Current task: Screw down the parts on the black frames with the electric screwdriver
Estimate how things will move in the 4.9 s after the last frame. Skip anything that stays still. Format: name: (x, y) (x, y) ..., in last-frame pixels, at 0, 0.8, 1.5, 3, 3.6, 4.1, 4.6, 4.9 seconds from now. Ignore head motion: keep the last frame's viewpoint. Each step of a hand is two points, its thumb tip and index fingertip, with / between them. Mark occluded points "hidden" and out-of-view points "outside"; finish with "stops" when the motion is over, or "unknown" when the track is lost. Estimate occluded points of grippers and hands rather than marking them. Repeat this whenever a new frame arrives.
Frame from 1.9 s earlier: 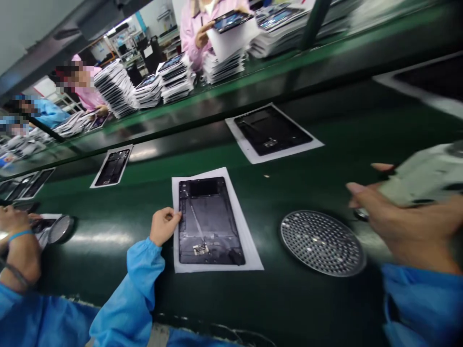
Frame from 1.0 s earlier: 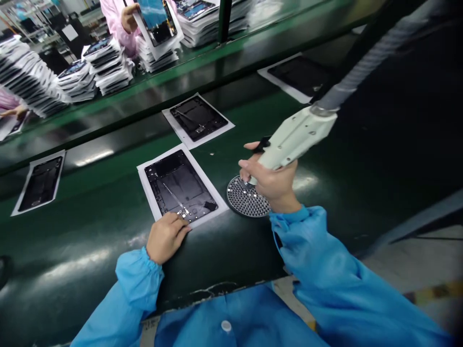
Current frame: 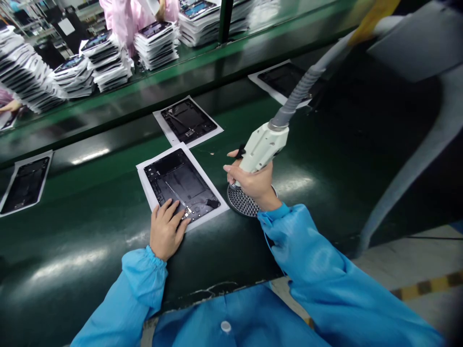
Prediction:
pale green electric screwdriver: (260, 150) (276, 144) (278, 144) (224, 175) (279, 143) (265, 147) (263, 148) (293, 139)
black frame on white sheet: (181, 188) (183, 189) (184, 188) (179, 181) stops
left hand: (187, 219)/(185, 211) (190, 211)/(187, 215) (193, 214)/(189, 214) (200, 215)/(204, 209) (195, 215)/(198, 209) (194, 215)/(198, 208) (194, 214)/(195, 204) (195, 213)/(194, 206)
right hand: (224, 166)/(229, 157) (228, 167)/(233, 162) (227, 168)/(232, 160) (190, 193)/(192, 184) (229, 163)/(238, 158) (222, 164)/(231, 159) (222, 166)/(230, 160) (227, 164)/(238, 156)

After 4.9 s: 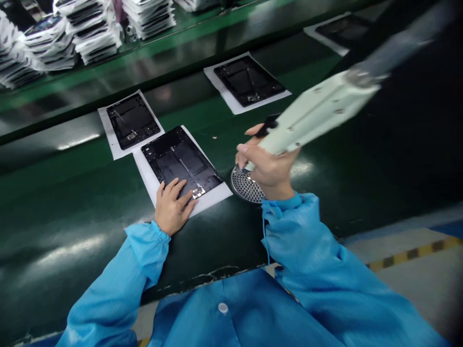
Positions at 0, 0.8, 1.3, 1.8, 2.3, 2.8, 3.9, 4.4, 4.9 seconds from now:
pale green electric screwdriver: (315, 114) (217, 163) (248, 145) (268, 141) (247, 164) (222, 172) (254, 147) (286, 128) (282, 119)
black frame on white sheet: (181, 165) (176, 166) (178, 168) (181, 176) (173, 158) (147, 112) stops
black frame on white sheet: (133, 120) (133, 120) (133, 120) (133, 120) (133, 120) (96, 128) (157, 167) (192, 177) (186, 170)
left hand: (195, 201)/(193, 193) (199, 202)/(198, 194) (200, 203)/(198, 189) (152, 194)/(151, 201) (143, 174)/(133, 180) (124, 137)/(118, 127) (165, 201)/(176, 196) (207, 216)/(205, 214) (188, 215)/(191, 208)
right hand: (234, 146)/(246, 137) (182, 185)/(186, 178) (197, 172)/(201, 155) (210, 169)/(215, 159) (210, 180)/(213, 177) (207, 181)/(206, 178) (224, 166)/(230, 172) (232, 159)/(244, 145) (233, 141)/(240, 133)

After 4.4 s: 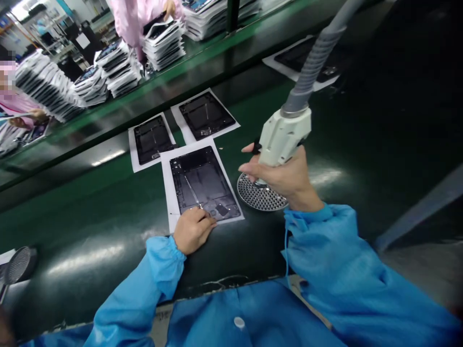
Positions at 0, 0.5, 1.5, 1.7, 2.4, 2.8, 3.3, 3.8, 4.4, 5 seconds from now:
pale green electric screwdriver: (282, 138) (281, 129) (267, 134) (278, 133) (303, 128) (300, 128) (293, 136) (241, 165) (243, 166) (296, 121)
black frame on white sheet: (203, 185) (197, 178) (203, 182) (204, 182) (203, 182) (204, 182) (202, 183) (194, 174) (195, 174) (199, 174)
left hand: (218, 223)/(216, 221) (200, 222)/(203, 215) (196, 207)/(195, 203) (196, 207)/(197, 203) (212, 209)/(211, 208) (214, 212)/(212, 212) (211, 219)/(216, 215) (214, 209)/(217, 207) (214, 209)/(217, 206) (211, 209)/(214, 205)
right hand: (234, 168)/(246, 154) (237, 151)/(242, 143) (231, 154)/(235, 147) (237, 151)/(241, 143) (242, 155)/(250, 146) (241, 156)/(251, 147) (233, 162)/(241, 152) (203, 187)/(205, 177) (205, 186)/(207, 175) (243, 146)/(250, 137)

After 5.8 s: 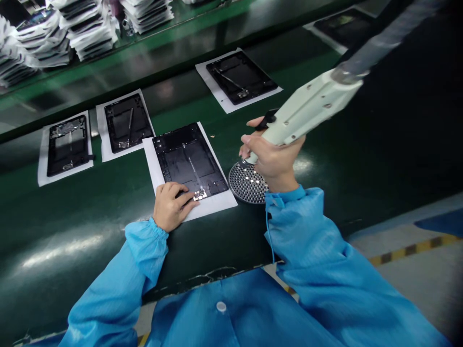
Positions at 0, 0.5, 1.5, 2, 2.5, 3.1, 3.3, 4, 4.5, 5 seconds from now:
pale green electric screwdriver: (310, 109) (228, 154) (276, 145) (291, 135) (294, 135) (257, 155) (252, 158) (234, 155) (325, 114) (294, 122)
black frame on white sheet: (189, 164) (183, 161) (187, 175) (188, 174) (192, 174) (166, 124) (151, 96) stops
black frame on white sheet: (128, 122) (128, 122) (128, 122) (128, 122) (128, 122) (128, 122) (85, 132) (108, 128) (194, 169) (191, 169)
left hand: (199, 201)/(196, 193) (199, 201)/(197, 191) (200, 216)/(200, 202) unknown
right hand: (240, 135)/(251, 127) (185, 178)/(189, 166) (215, 168)/(220, 154) (222, 164)/(229, 150) (224, 162)/(235, 161) (214, 169)/(217, 157) (214, 170)/(215, 163) (213, 166)/(214, 164) (253, 140)/(261, 132) (247, 140)/(250, 131)

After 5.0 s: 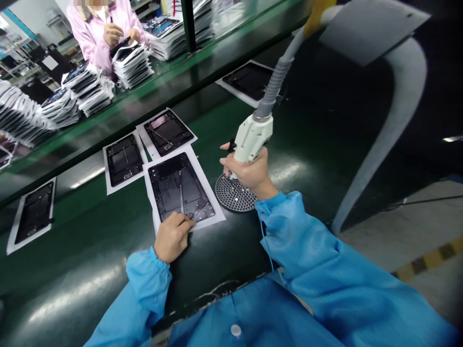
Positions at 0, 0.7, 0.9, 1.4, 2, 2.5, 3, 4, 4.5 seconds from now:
pale green electric screwdriver: (252, 140) (246, 141) (246, 143) (262, 138) (265, 138) (216, 161) (205, 177) (259, 132) (256, 133)
black frame on white sheet: (180, 191) (182, 193) (180, 194) (182, 193) (178, 192) (173, 184) (172, 182) (176, 184) (178, 182)
left hand: (188, 225)/(197, 224) (180, 224)/(188, 224) (182, 222)/(184, 219) (194, 219)/(193, 221) (190, 222)/(191, 223) (188, 213)/(195, 209) (192, 214)/(198, 208) (190, 218)/(192, 216) (188, 217)/(190, 216)
right hand: (221, 159)/(221, 151) (219, 160)/(220, 155) (219, 161)/(220, 155) (222, 164)/(223, 155) (221, 164)/(222, 154) (185, 186)/(184, 173) (179, 196)/(180, 187) (223, 155)/(226, 146) (223, 155)/(225, 148)

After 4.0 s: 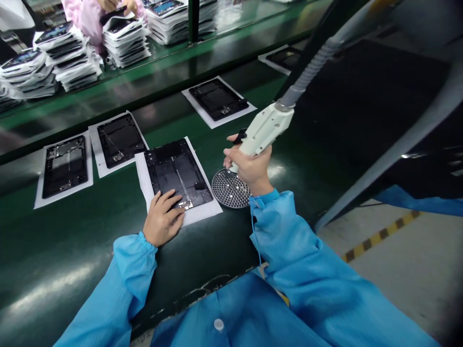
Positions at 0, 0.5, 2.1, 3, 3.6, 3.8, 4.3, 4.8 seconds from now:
pale green electric screwdriver: (264, 131) (260, 132) (196, 172) (251, 172) (226, 171) (224, 170) (215, 174) (248, 157)
black frame on white sheet: (177, 176) (180, 175) (171, 174) (166, 193) (133, 126) stops
black frame on white sheet: (120, 139) (120, 139) (120, 139) (120, 139) (120, 139) (83, 147) (86, 147) (163, 185)
left hand: (182, 214)/(185, 211) (181, 212)/(182, 212) (186, 209)/(183, 199) (146, 204)/(140, 214) (98, 168)/(96, 161) (91, 181)/(88, 178) (84, 180)/(87, 173) (170, 218)/(179, 209)
right hand: (225, 150)/(228, 142) (224, 150)/(228, 143) (169, 193)/(171, 188) (217, 181)/(230, 191) (204, 187)/(203, 183) (204, 189)/(204, 183) (201, 197)/(194, 184) (213, 182)/(213, 169)

